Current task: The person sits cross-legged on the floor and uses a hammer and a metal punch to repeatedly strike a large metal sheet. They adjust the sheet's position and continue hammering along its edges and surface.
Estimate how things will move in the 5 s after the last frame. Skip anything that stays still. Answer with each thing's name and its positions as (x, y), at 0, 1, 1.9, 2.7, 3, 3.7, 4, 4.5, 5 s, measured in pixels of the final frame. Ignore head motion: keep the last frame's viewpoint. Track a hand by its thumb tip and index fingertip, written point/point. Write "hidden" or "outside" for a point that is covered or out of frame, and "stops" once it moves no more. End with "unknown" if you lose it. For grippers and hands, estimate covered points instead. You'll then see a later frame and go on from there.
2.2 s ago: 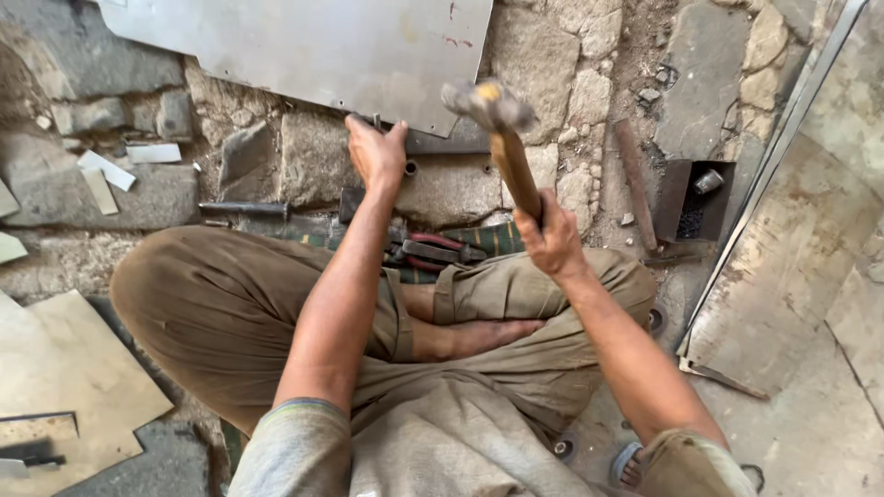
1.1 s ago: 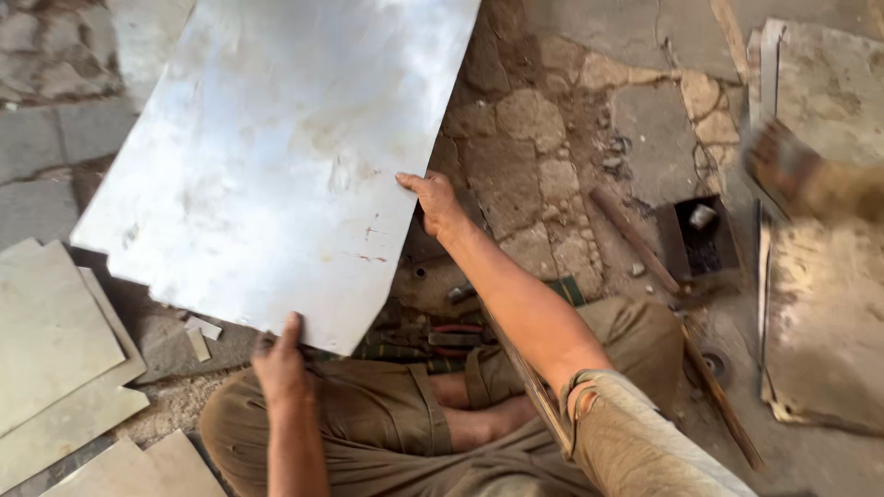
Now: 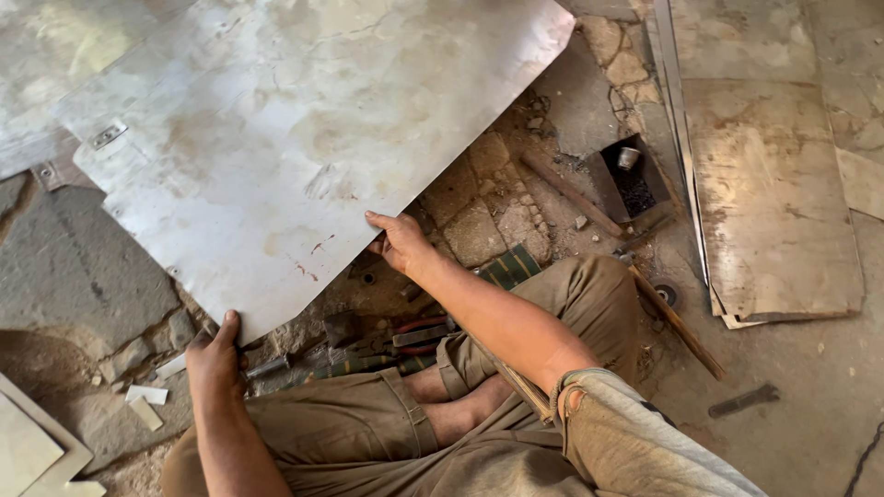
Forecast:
ball-peen hammer with wooden handle: (514, 380) (514, 380) (514, 380) (469, 333) (455, 337) (458, 288) (397, 288) (425, 281) (403, 264)
large notched metal sheet: (311, 117) (406, 174) (421, 197) (402, 198) (402, 198) (402, 198) (402, 198) (400, 169) (413, 153)
thin metal punch: hidden hidden (301, 270) (283, 274) (342, 256) (366, 252) (361, 251) (304, 276) (310, 251)
left hand: (231, 313)/(231, 320) (287, 260)/(284, 264) (320, 267)/(312, 270) (294, 268)/(294, 262) (335, 245)/(331, 245) (369, 259)/(372, 248) (366, 258)/(367, 247) (330, 271)/(317, 281) (326, 248)/(312, 250)
right hand: (367, 215)/(372, 219) (429, 205)/(429, 206) (440, 224)/(442, 228) (465, 322)/(477, 298) (465, 347)/(472, 346) (497, 327)/(474, 309) (432, 298)/(445, 303) (451, 298)/(460, 305) (427, 280)/(442, 274)

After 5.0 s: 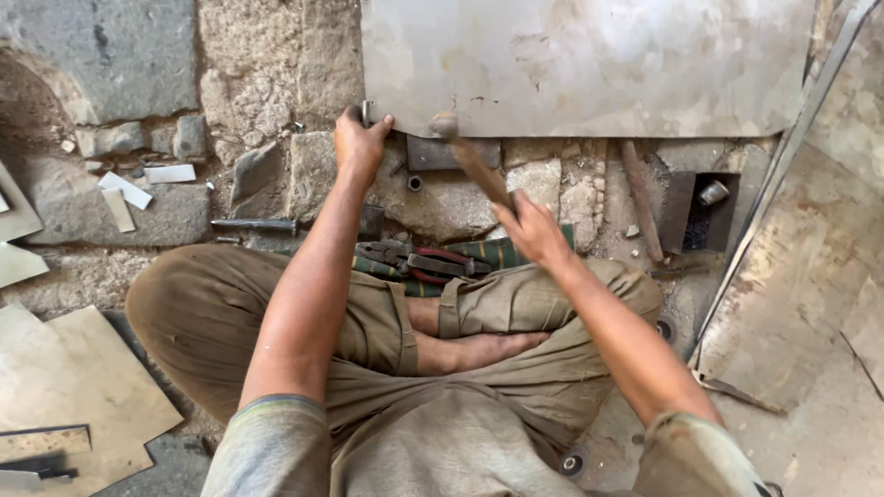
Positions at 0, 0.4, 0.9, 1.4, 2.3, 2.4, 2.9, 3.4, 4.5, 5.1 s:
ball-peen hammer with wooden handle: (483, 177) (485, 270) (485, 270) (485, 270) (485, 270) (485, 270) (485, 270) (510, 266) (513, 288) (516, 289)
large notched metal sheet: (580, 62) (573, 73) (472, 108) (425, 92) (429, 81) (435, 94) (470, 87) (470, 87) (475, 106) (467, 110)
thin metal punch: (366, 113) (348, 99) (188, 147) (183, 143) hidden hidden hidden hidden (345, 172) (339, 177)
small dark metal block: (370, 221) (370, 221) (370, 221) (370, 221) (370, 221) (370, 221) (342, 205) (302, 183) (232, 343) (232, 343)
black box of rivets with a metal cup: (699, 211) (699, 211) (699, 211) (699, 211) (699, 211) (793, 235) (688, 258) hidden (726, 282) (726, 282)
hammer with dark brown handle: (641, 204) (641, 204) (641, 204) (664, 193) (644, 387) stops
left hand: (387, 119)/(366, 113) (372, 98)/(359, 89) (221, 145)/(212, 153) (216, 154)/(196, 156) (223, 145)/(197, 152) (239, 143)/(212, 148) (381, 219)/(356, 174) (322, 178)/(285, 165) (364, 158)/(365, 170) (362, 164)/(358, 175)
right hand: (498, 205)/(505, 205) (514, 248)/(508, 262) (536, 163)/(529, 169) (587, 192)/(614, 188) (659, 281)/(675, 280) (653, 260)/(675, 262) (640, 258)/(653, 253) (471, 244)/(487, 229) (497, 302)/(520, 261) (497, 291)/(503, 264)

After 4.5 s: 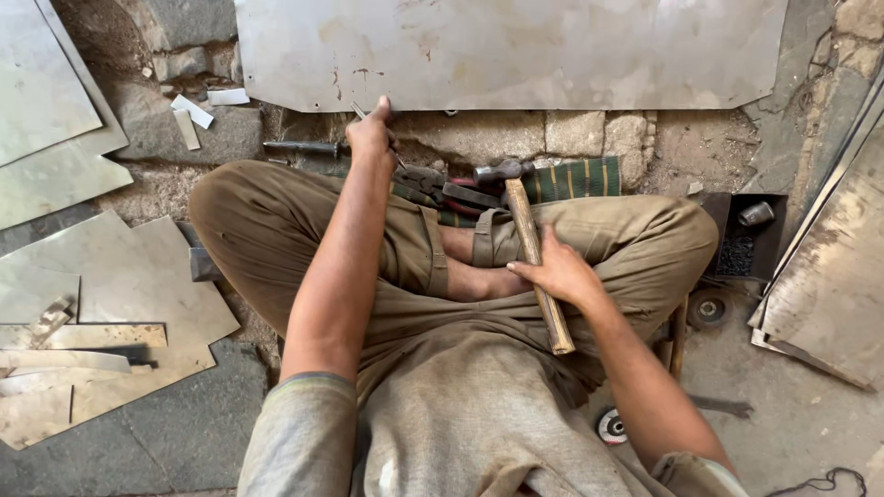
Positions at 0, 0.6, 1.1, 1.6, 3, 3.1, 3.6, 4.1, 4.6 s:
ball-peen hammer with wooden handle: (533, 255) (536, 257) (538, 260) (537, 259) (564, 193) (568, 189) (581, 141) (533, 247) (533, 247)
large notched metal sheet: (508, 48) (501, 54) (501, 53) (499, 54) (507, 40) (508, 34) (520, 26) (501, 21) (394, 41)
thin metal punch: (367, 121) (361, 127) (364, 129) (388, 105) (411, 139) (410, 133) (410, 91) (389, 89) (272, 119)
left hand: (387, 107)/(389, 120) (385, 113)/(381, 125) (382, 115)/(380, 122) (391, 99)/(387, 95) (427, 119)/(424, 132) (430, 110)/(422, 119) (437, 81)/(424, 99) (406, 70)/(393, 81) (268, 83)/(272, 92)
right hand: (514, 269)/(546, 228) (515, 257)/(527, 230) (514, 257)/(524, 232) (526, 256)/(524, 259) (574, 216)/(561, 227) (577, 214)/(562, 221) (558, 167)/(561, 166) (641, 189)/(629, 199) (603, 155)/(598, 157)

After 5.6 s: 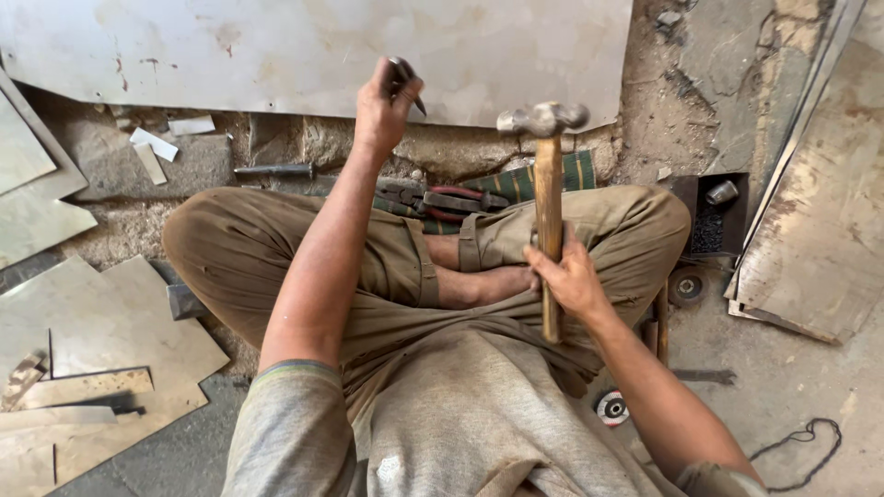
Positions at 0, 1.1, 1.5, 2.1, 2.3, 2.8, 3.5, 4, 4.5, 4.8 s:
ball-peen hammer with wooden handle: (548, 214) (541, 178) (534, 141) (501, 266) (501, 266) (501, 266) (505, 250) (717, 224) (543, 177) (512, 188)
large notched metal sheet: (318, 55) (318, 41) (310, 25) (321, 18) (340, 33) (369, 43) (345, 41) (345, 41) (345, 41) (327, 30)
thin metal punch: (407, 87) (370, 150) (362, 108) (284, 102) (217, 87) (194, 71) (391, 88) (424, 108) (403, 93) (353, 122)
left hand: (418, 81)/(409, 78) (381, 107)/(367, 113) (382, 96)/(360, 103) (298, 64)/(300, 76) (219, 39)/(229, 50) (205, 47)/(204, 45) (393, 78)/(383, 72) (428, 121)/(432, 115) (403, 100)/(406, 91) (376, 111)/(362, 116)
right hand: (531, 249)/(537, 240) (551, 200)/(541, 207) (518, 172)/(512, 179) (605, 108)/(586, 117) (516, 113)/(517, 105) (491, 112)/(491, 116) (480, 237)/(502, 242) (652, 241)/(638, 205) (540, 207)/(540, 206) (517, 209)/(518, 210)

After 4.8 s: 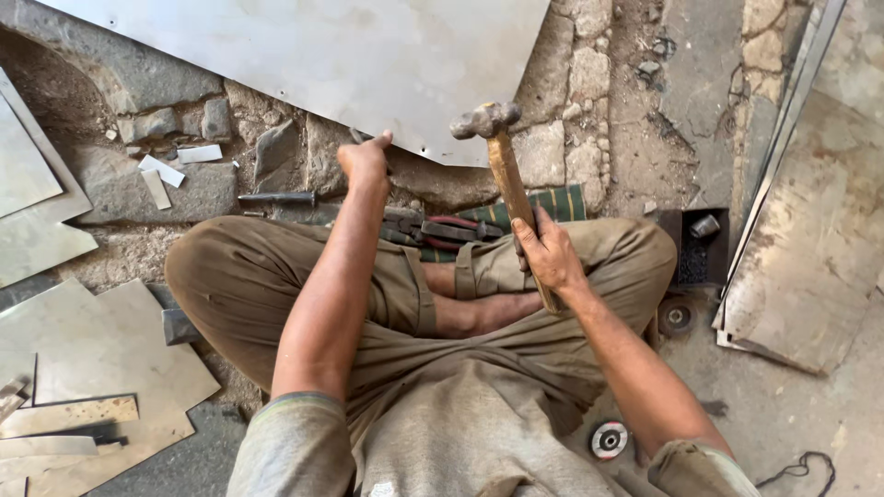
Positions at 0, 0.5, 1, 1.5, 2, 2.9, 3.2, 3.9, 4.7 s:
ball-peen hammer with wooden handle: (515, 200) (482, 161) (488, 130) (516, 156) (549, 237) (548, 318) (548, 318) (527, 286) (552, 258)
large notched metal sheet: (345, 58) (368, 48) (366, 49) (361, 34) outside (425, 110) (308, 77) stops
thin metal punch: (363, 144) (373, 111) (365, 103) (351, 87) (377, 111) (297, 276) (349, 255) (430, 222) (398, 206)
small dark metal block: (180, 326) (180, 326) (180, 326) (180, 326) (180, 326) (180, 326) (180, 326) (180, 326) (194, 341)
left hand: (385, 134)/(372, 139) (396, 110)/(360, 108) (387, 106)/(363, 105) (370, 89)/(327, 83) (388, 100)/(364, 106) (335, 248)/(329, 269) (131, 160)/(101, 175) (408, 223)/(405, 208) (240, 296)/(199, 269)
right hand: (518, 224)/(519, 227) (497, 180)/(508, 175) (505, 181)/(513, 183) (531, 189)/(544, 187) (542, 228)/(537, 247) (563, 179)/(552, 168) (400, 180)/(385, 177) (503, 272)/(510, 253) (540, 229)/(541, 236)

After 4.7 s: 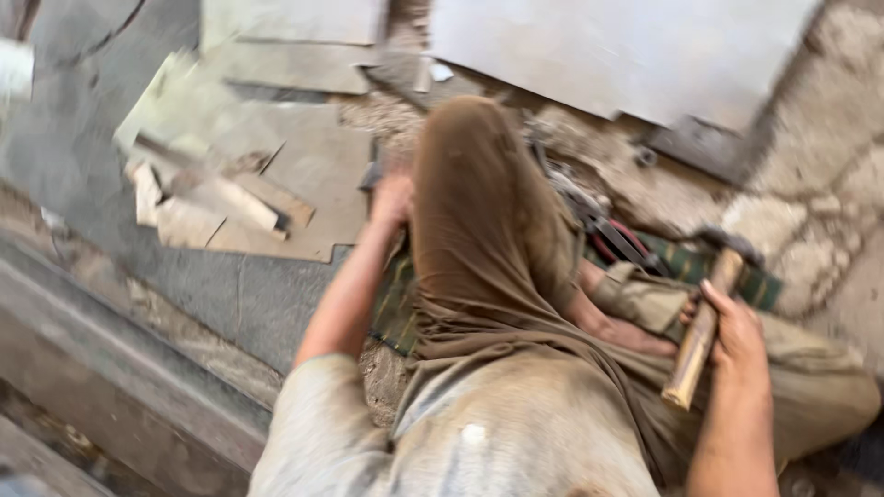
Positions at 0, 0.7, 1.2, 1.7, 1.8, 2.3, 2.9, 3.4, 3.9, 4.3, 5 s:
ball-peen hammer with wooden handle: (707, 318) (724, 322) outside outside (806, 145) (805, 213) (834, 257) outside outside (854, 173) (744, 183)
large notched metal sheet: (622, 48) (622, 48) (622, 48) (622, 48) (622, 48) outside (645, 15) (638, 16) stops
thin metal punch: (625, 153) (621, 102) stops
small dark metal block: (376, 175) (367, 100) (754, 128) (708, 97) (707, 109) (683, 122) (683, 122) (778, 165) (718, 129) (692, 118) (660, 151)
left hand: (412, 174)/(403, 133) (399, 127)/(374, 110) (728, 166)/(761, 108) (687, 135)/(716, 82) (683, 138)/(711, 85) (641, 149)/(678, 75) (649, 132)/(672, 110) (747, 161)/(809, 122) (694, 152)/(718, 105) (664, 149)/(687, 100) (644, 176)/(658, 132)
right hand: (705, 288)/(700, 297) (718, 295)/(703, 301) outside (823, 215)/(823, 208) (773, 200)/(785, 199) (778, 218)/(753, 229) (810, 263)/(774, 273) (852, 255)/(820, 257) outside/(863, 255) (800, 215)/(786, 220) (724, 211)/(726, 219)

